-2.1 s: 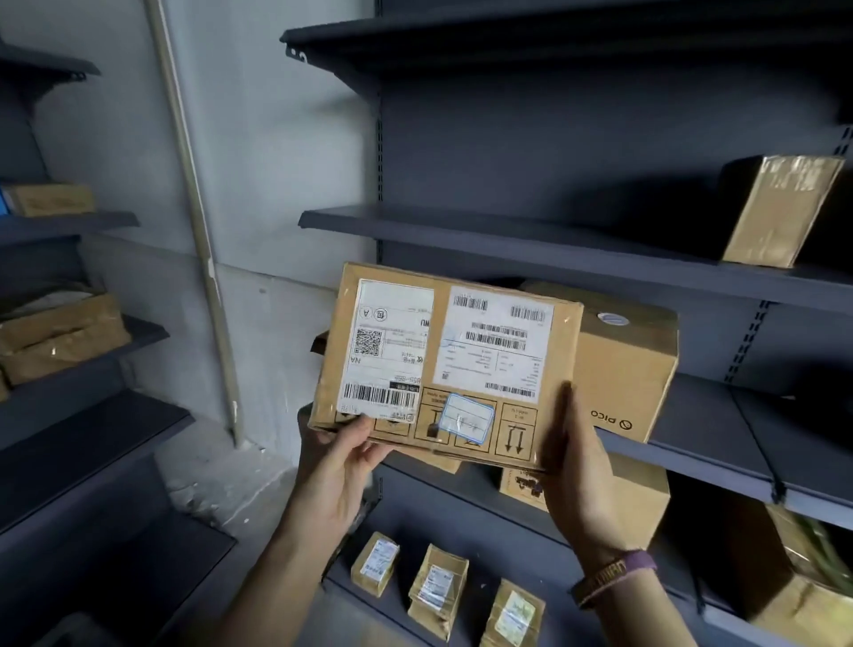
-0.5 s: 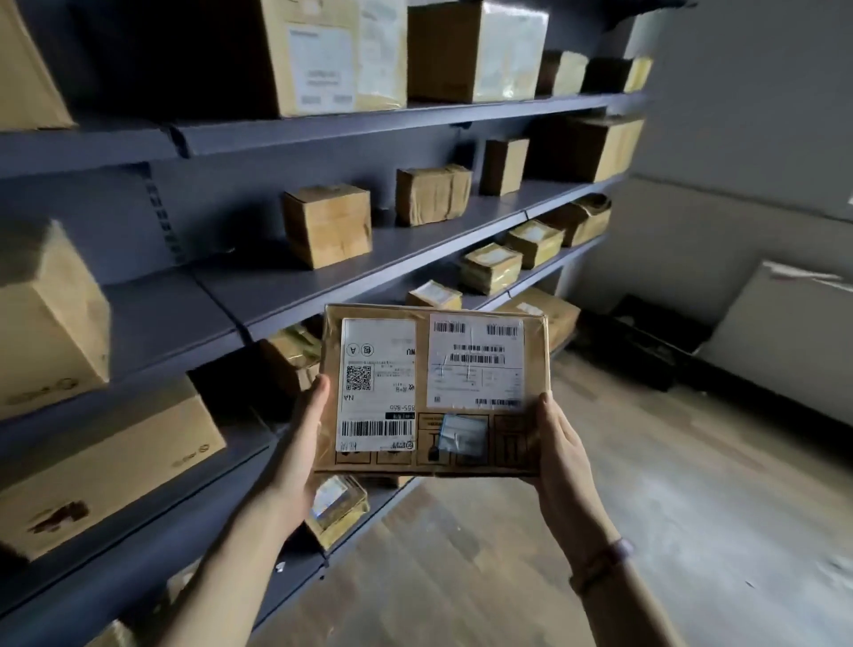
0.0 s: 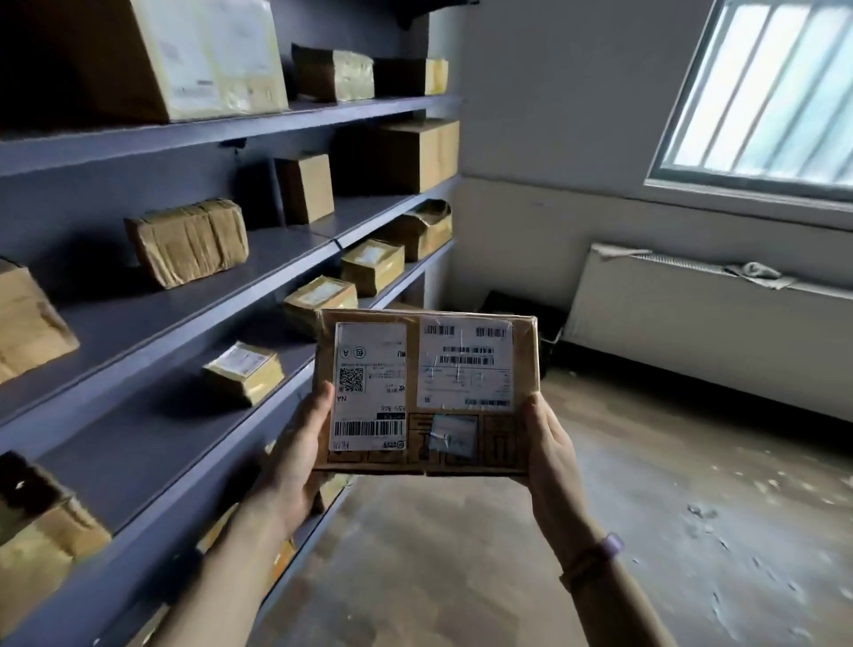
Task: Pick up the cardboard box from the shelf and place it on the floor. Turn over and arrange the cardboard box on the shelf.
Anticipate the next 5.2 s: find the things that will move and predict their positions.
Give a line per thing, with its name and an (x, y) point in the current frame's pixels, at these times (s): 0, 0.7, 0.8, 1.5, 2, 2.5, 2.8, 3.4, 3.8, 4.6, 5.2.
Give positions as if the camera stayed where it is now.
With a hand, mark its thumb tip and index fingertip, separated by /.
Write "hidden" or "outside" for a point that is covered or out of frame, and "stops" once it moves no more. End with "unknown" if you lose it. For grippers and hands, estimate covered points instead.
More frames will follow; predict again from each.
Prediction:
cardboard box with shipping labels and blue-edged sticker: (426, 392) (514, 242) (522, 233) (560, 192) (558, 194) (555, 226) (554, 254) (561, 264) (562, 240) hidden hidden
left hand: (326, 383)/(352, 386) (468, 226)/(475, 239) (476, 219)/(481, 232) (532, 181)/(535, 191) (535, 186)/(539, 195) (536, 219)/(537, 226) (535, 246)/(535, 253) (544, 254)/(540, 263) (539, 230)/(535, 239) (503, 145)/(500, 149) (465, 153)/(452, 159)
right hand: (528, 390)/(499, 374) (567, 244)/(554, 243) (572, 234)/(560, 233) (595, 192)/(585, 194) (586, 194)/(578, 197) (570, 227)/(573, 232) (565, 255)/(572, 265) (573, 267)/(573, 279) (558, 239)/(556, 246) (514, 148)/(509, 151) (468, 151)/(454, 156)

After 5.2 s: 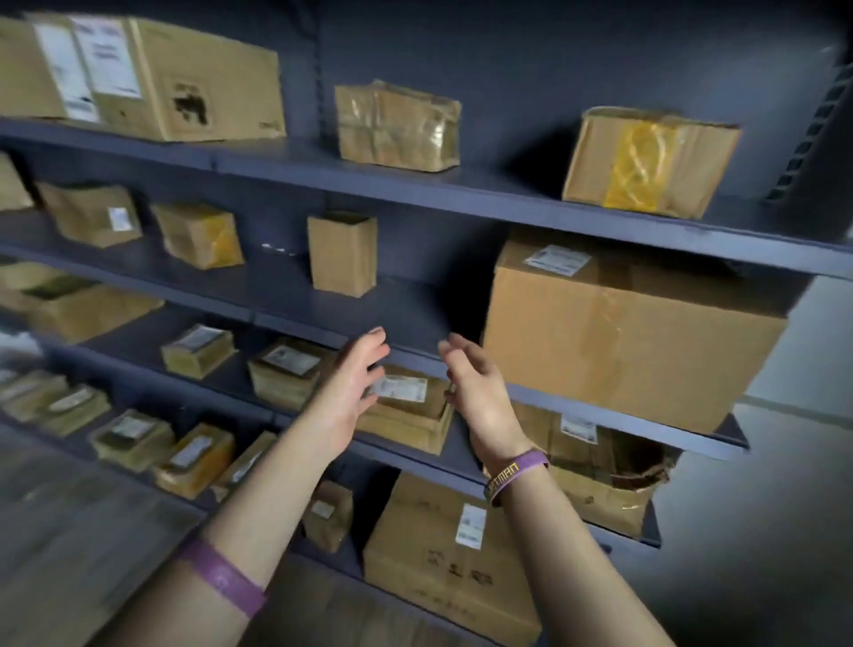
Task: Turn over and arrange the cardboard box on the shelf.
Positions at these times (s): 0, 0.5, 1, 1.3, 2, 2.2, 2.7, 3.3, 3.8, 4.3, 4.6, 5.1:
PICO cardboard box with round white sticker: (12, 184) (12, 184) (12, 184) (12, 184) (12, 184) (12, 184) (12, 184) outside outside outside outside outside
left hand: (379, 331)/(384, 326) (33, 319)/(59, 314) outside outside outside outside outside outside outside outside outside outside
right hand: (439, 344)/(445, 336) (175, 324)/(201, 313) (71, 260)/(95, 255) (20, 222)/(41, 222) outside outside outside outside outside outside outside outside

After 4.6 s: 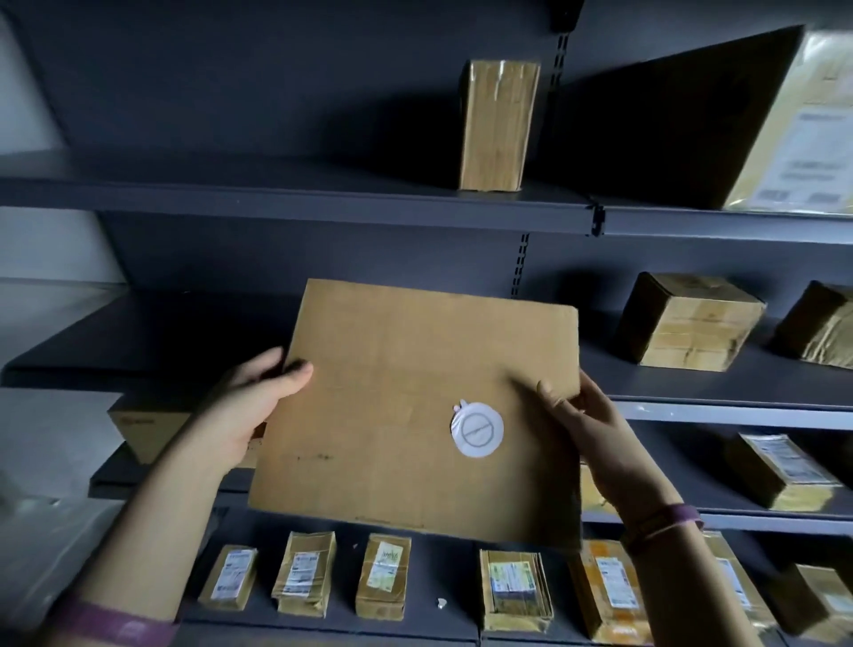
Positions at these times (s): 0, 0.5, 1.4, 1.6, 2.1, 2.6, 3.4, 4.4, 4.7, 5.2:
PICO cardboard box with round white sticker: (424, 407) (463, 383) (455, 375) (444, 385) (452, 366) (492, 348) (440, 360) (543, 411) (727, 518) outside
left hand: (318, 368)/(291, 344) (305, 328)/(308, 328) (299, 482)/(293, 401) (294, 472)/(284, 392) (297, 436)/(302, 354) (306, 377)/(309, 338) (334, 400)/(338, 369) (395, 392)/(429, 371) (580, 477)/(619, 468) outside
right hand: (541, 388)/(535, 365) (605, 428)/(625, 373) (575, 487)/(606, 424) (567, 483)/(601, 402) (507, 497)/(570, 376) (648, 402)/(634, 368) (573, 361)/(580, 327) (712, 474)/(686, 417) outside unknown

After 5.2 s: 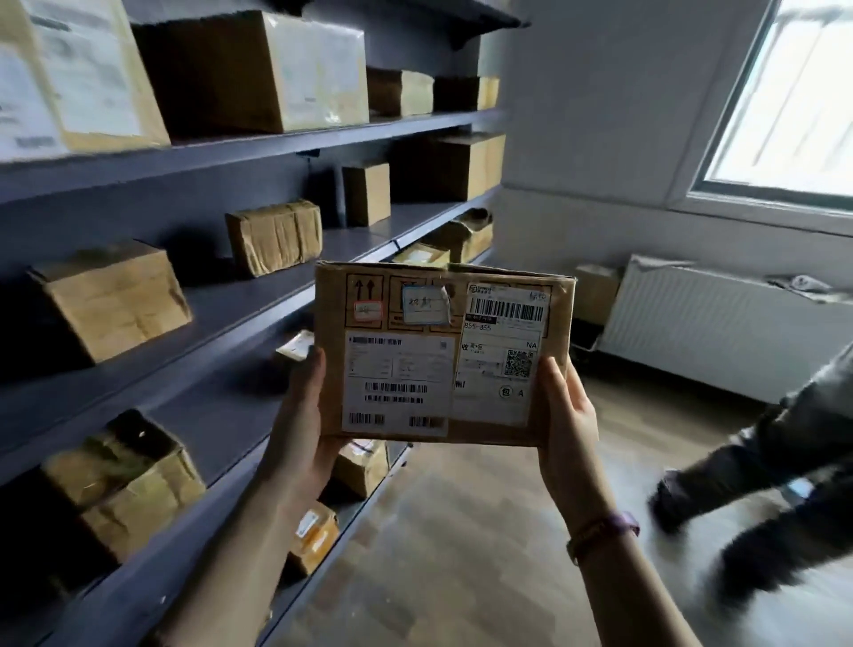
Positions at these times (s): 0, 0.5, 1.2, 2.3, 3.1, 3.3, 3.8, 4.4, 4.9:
PICO cardboard box with round white sticker: (443, 354) (587, 228) (565, 188) (595, 175) (614, 194) (616, 201) (619, 208) (619, 187) hidden
left hand: (326, 349)/(367, 348) (495, 245)/(509, 257) (521, 200)/(531, 208) (565, 182)/(565, 195) (591, 201)/(593, 209) (594, 207)/(595, 216) (599, 209)/(595, 221) (553, 179)/(546, 182) (516, 179)/(509, 179)
right hand: (539, 358)/(537, 331) (636, 258)/(630, 250) (599, 207)/(604, 213) (615, 191)/(615, 195) (631, 204)/(627, 206) (633, 211)/(629, 211) (634, 216)/(636, 223) (569, 176)/(566, 177) (520, 184)/(509, 183)

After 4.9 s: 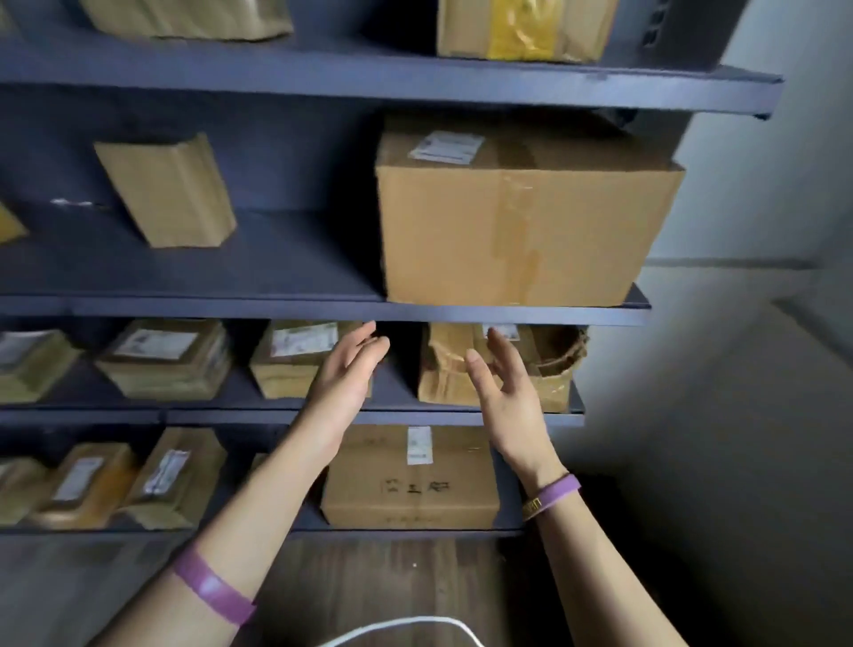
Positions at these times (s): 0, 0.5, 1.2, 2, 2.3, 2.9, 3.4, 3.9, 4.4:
left hand: (387, 337)/(384, 317) outside outside outside outside outside outside outside outside
right hand: (466, 353)/(486, 325) outside/(51, 299) outside outside outside outside outside outside outside

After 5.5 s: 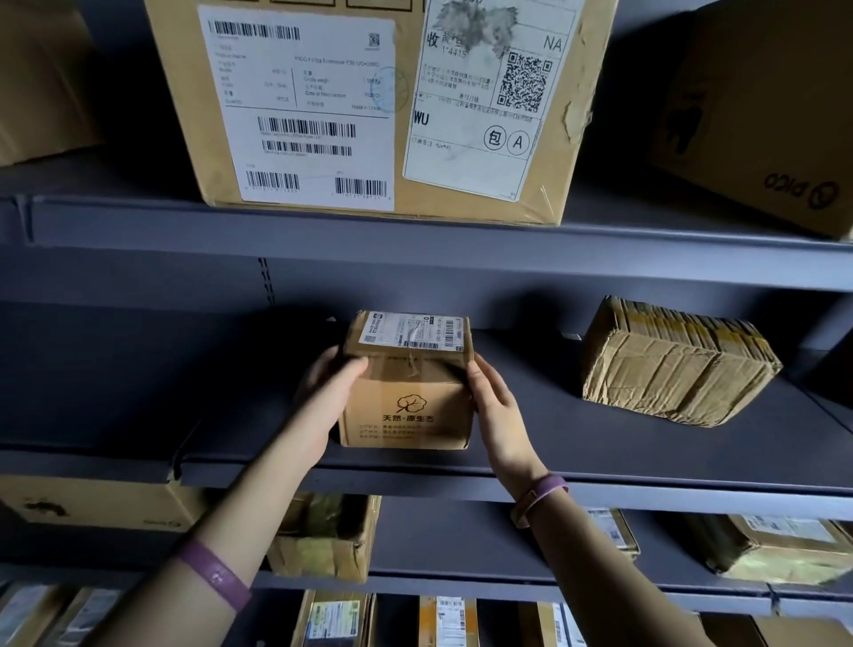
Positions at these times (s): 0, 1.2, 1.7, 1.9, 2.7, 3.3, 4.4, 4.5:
small cardboard box with leaf print: (407, 379) (523, 377) stops
crumpled cardboard box with yellow tape: (678, 362) (677, 355) (691, 358) (748, 353) (731, 342) (741, 358) (775, 391) (775, 391)
left hand: (367, 352)/(361, 344) (620, 389)/(596, 348) (602, 374)/(591, 335) (680, 380)/(647, 337) (650, 358)/(638, 326) (611, 327)/(635, 324) (663, 334)/(672, 318) (711, 344)/(730, 323)
right hand: (464, 365)/(458, 350) (721, 414)/(733, 376) (727, 429)/(757, 375) (765, 386)/(777, 360) (771, 360)/(756, 348) (781, 354)/(771, 346) (809, 375)/(776, 368) (836, 383)/(803, 375)

